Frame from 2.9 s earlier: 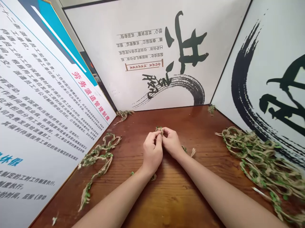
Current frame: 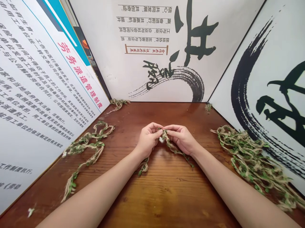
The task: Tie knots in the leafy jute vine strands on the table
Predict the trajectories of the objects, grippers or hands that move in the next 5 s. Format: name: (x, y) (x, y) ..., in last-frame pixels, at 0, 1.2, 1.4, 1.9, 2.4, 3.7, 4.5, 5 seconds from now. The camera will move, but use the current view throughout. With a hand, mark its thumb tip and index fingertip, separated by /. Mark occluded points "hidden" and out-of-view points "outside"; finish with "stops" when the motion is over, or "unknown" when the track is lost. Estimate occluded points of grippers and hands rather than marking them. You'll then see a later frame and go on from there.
right hand: (165, 133)/(163, 129) (166, 134)/(164, 132) (168, 130)/(169, 129) (165, 134)/(164, 131) (172, 129)/(176, 130) (179, 134)/(167, 128) (167, 134)/(165, 130) (169, 130)/(173, 131)

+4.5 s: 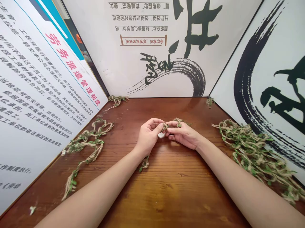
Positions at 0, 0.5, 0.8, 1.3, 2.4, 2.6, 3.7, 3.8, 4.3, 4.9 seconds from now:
leafy jute vine strand: (165, 127) (166, 128) (170, 125) (173, 122) (163, 126) (162, 124) (165, 123) (166, 123) stops
left hand: (166, 124)/(164, 124) (166, 124)/(162, 124) (167, 129)/(162, 122) (166, 131)/(167, 125) (165, 121)/(164, 127) (167, 125)/(167, 130) (164, 126)/(169, 126) (166, 128)/(170, 125) (168, 127)/(163, 127) (171, 128)/(164, 124)
right hand: (167, 130)/(165, 126) (168, 125)/(173, 127) (173, 122)/(177, 120) (177, 119)/(182, 115) (174, 123)/(169, 113) (167, 129)/(164, 121) (167, 123)/(172, 124) (165, 125)/(169, 126) (163, 129)/(164, 130) (166, 128)/(167, 131)

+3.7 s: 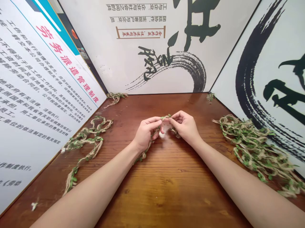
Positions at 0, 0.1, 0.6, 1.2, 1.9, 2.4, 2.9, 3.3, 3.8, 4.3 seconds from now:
leafy jute vine strand: (165, 118) (165, 119) (165, 120) (165, 121) (168, 121) (167, 120) (164, 122) (164, 123) (167, 124) (168, 127)
left hand: (164, 122)/(169, 122) (165, 124)/(170, 121) (168, 123)/(162, 123) (171, 124)/(163, 120) (171, 126)/(168, 127) (170, 123)/(168, 122) (166, 120)/(163, 123) (165, 121)/(163, 122) (168, 123)/(164, 123) (168, 126)/(166, 125)
right hand: (166, 119)/(171, 120) (165, 121)/(168, 122) (162, 124)/(164, 126) (166, 124)/(166, 127) (166, 118)/(169, 126) (164, 120)/(167, 127) (167, 125)/(169, 120) (163, 128)/(163, 125) (163, 126)/(167, 119) (166, 125)/(167, 123)

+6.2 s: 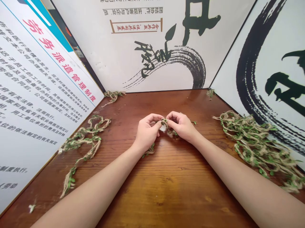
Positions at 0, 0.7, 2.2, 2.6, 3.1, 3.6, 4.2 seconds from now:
left hand: (165, 121)/(163, 120) (163, 120)/(162, 119) (165, 123)/(160, 123) (166, 124)/(162, 122) (170, 126)/(164, 122) (168, 123)/(165, 122) (168, 126)/(162, 124)

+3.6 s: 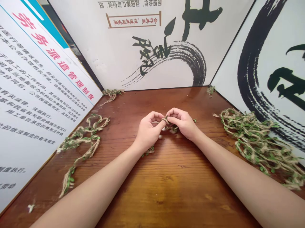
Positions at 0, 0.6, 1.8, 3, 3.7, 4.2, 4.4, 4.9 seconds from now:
right hand: (166, 119)/(168, 119) (166, 120)/(165, 122) (168, 116)/(168, 118) (169, 116)/(168, 118) stops

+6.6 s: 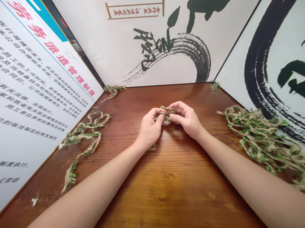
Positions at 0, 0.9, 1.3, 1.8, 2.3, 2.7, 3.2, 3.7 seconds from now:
leafy jute vine strand: (167, 114) (164, 114) (165, 114) (164, 114) (166, 115) (167, 116) (168, 121) (169, 125)
left hand: (165, 114)/(167, 114) (167, 116)/(167, 109) (165, 115)/(169, 109) (166, 117)/(165, 112) (169, 119)/(169, 114) (166, 115)/(168, 114) (166, 115)/(168, 114) (169, 121)/(170, 120)
right hand: (169, 116)/(170, 111) (165, 118)/(167, 109) (165, 119)/(164, 111) (163, 118)/(166, 116) (168, 116)/(168, 115) (172, 113)/(168, 113) (169, 117)/(163, 112) (170, 122)/(163, 118)

